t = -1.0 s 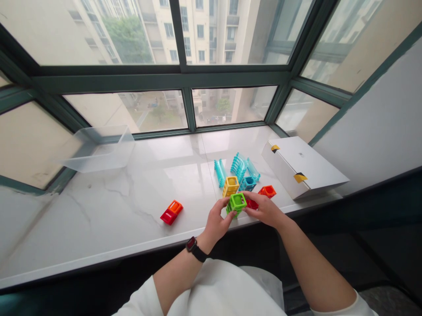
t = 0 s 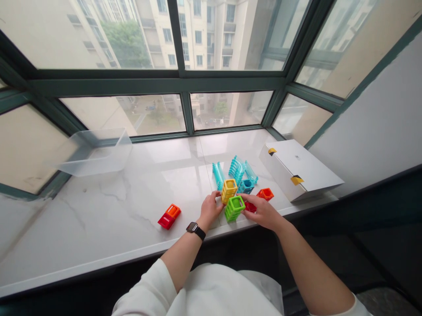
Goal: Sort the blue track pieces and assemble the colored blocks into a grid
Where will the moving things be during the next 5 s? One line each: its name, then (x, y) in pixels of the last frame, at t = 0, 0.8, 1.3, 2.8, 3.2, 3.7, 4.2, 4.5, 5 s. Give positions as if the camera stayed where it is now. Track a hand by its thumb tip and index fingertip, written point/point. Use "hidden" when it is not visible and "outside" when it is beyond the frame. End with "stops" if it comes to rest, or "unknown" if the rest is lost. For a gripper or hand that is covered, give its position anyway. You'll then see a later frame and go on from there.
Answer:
orange block: (173, 212) (173, 212) (174, 212) (203, 213) (204, 218) (208, 221) (210, 225) (211, 224) (252, 211)
left hand: (224, 203)/(221, 194) (208, 209)/(206, 199) (177, 214)/(172, 207) (182, 219)/(182, 202) (195, 230)/(202, 226) (198, 233)/(205, 230) (206, 242)/(215, 228) (199, 231)/(214, 217) (222, 230)/(229, 229)
right hand: (243, 211)/(236, 194) (248, 210)/(245, 190) (231, 240)/(222, 232) (204, 222)/(208, 205) (205, 228)/(208, 207) (210, 229)/(210, 210) (212, 233)/(213, 208) (214, 236)/(216, 207) (250, 218)/(253, 197)

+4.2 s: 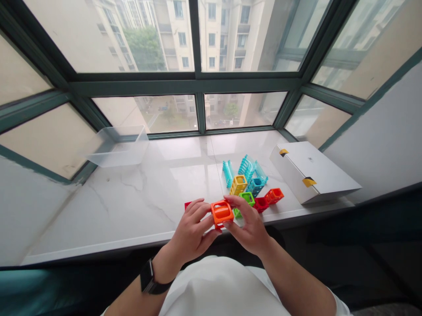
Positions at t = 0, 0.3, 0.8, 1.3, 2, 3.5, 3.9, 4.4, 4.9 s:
orange block: (222, 213) (223, 212) (264, 203) (297, 188) (283, 188) (281, 189) stops
left hand: (218, 229)/(226, 217) (212, 218)/(225, 208) (233, 219)/(239, 220) (220, 218)/(220, 218) (220, 219)/(222, 220) stops
right hand: (224, 221)/(225, 198) (226, 224)/(229, 197) (260, 211)/(264, 192) (294, 193)/(298, 181) (281, 192)/(281, 180) (281, 194)/(281, 181) (276, 196)/(278, 183) (274, 197)/(273, 188) (274, 196)/(272, 187)

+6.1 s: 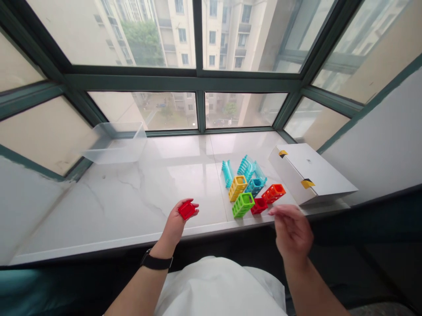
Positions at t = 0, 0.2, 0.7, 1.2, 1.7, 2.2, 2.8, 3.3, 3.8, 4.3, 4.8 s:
red block: (187, 210) (183, 210) (189, 213) (200, 209) (205, 208) (256, 206) (272, 201) (266, 201) stops
left hand: (193, 207)/(191, 201) (192, 205)/(192, 201) (200, 212)/(203, 206) (199, 208)/(202, 206) (207, 209)/(209, 205) (220, 215)/(222, 212) (254, 245)/(263, 230) (265, 245)/(265, 218) (266, 242)/(267, 215) (266, 242)/(269, 216) (266, 243)/(269, 219)
right hand: (275, 215)/(276, 210) (228, 222)/(220, 214) (199, 220)/(195, 213) (207, 218)/(206, 209) (207, 218)/(209, 201) (256, 215)/(260, 195) (275, 208)/(275, 194) (268, 205)/(265, 193) stops

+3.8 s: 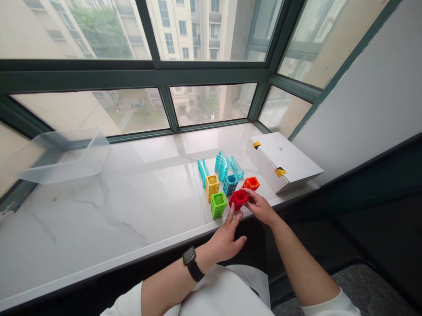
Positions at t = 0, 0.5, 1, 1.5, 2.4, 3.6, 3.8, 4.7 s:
left hand: (245, 240)/(244, 212) (244, 240)/(245, 213) (244, 241)/(246, 215) (244, 242)/(246, 216) (163, 220)/(164, 213) (167, 220)/(172, 213) stops
right hand: (243, 202)/(240, 189) (243, 202)/(240, 189) (243, 202)/(240, 190) (242, 202)/(240, 190) (250, 205)/(248, 198) (184, 228)/(178, 229) (184, 228)/(179, 230) (192, 230)/(178, 228)

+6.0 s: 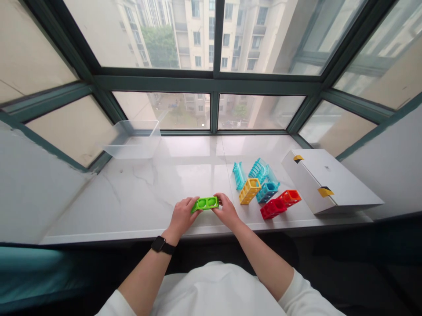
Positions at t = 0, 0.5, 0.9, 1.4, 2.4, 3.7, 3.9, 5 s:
yellow block stack: (249, 190) (249, 190) (249, 190) (245, 192) (207, 180) (215, 190) (214, 191) (217, 194)
green block: (196, 206) (194, 196) (192, 191) (191, 188) stops
yellow block: hidden hidden hidden hidden (193, 196) (191, 208) stops
left hand: (201, 209)/(200, 198) (194, 199)/(195, 191) (189, 192)/(191, 184) (190, 192)/(192, 179) (196, 197)/(192, 191) (190, 206)/(188, 209) (191, 207)/(189, 207) (173, 194)/(174, 191)
right hand: (213, 207)/(213, 197) (214, 207)/(214, 198) (215, 207)/(215, 194) (247, 190)/(246, 177) (207, 188)/(206, 178) (209, 193)/(212, 185) (209, 196)/(211, 187) (272, 210)/(266, 197)

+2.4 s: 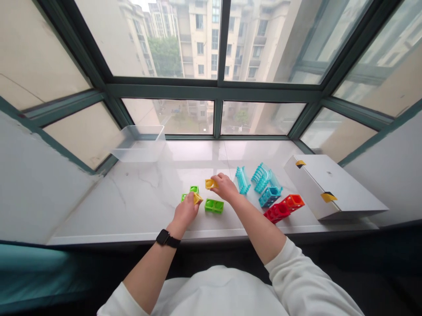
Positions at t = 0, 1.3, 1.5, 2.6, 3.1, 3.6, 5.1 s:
red block: (282, 210) (282, 210) (282, 210) (276, 212) (238, 199) (217, 194) (218, 187)
red block stack: (272, 215) (272, 215) (272, 215) (270, 215) (221, 203) (198, 194) (186, 206)
yellow block stack: (210, 183) (218, 194) (217, 195) (221, 197) stops
yellow block: (197, 199) (196, 210) stops
left hand: (199, 200)/(195, 194) (194, 209)/(192, 212) (195, 210)/(193, 210) (176, 197)/(178, 195) (193, 199)/(190, 188) (198, 197)/(199, 187) (188, 204)/(188, 197)
right hand: (210, 191)/(210, 182) (213, 196)/(215, 188) (212, 200)/(214, 190) (275, 215)/(269, 201) (236, 205)/(235, 192) (212, 200)/(214, 190) (217, 192)/(220, 184)

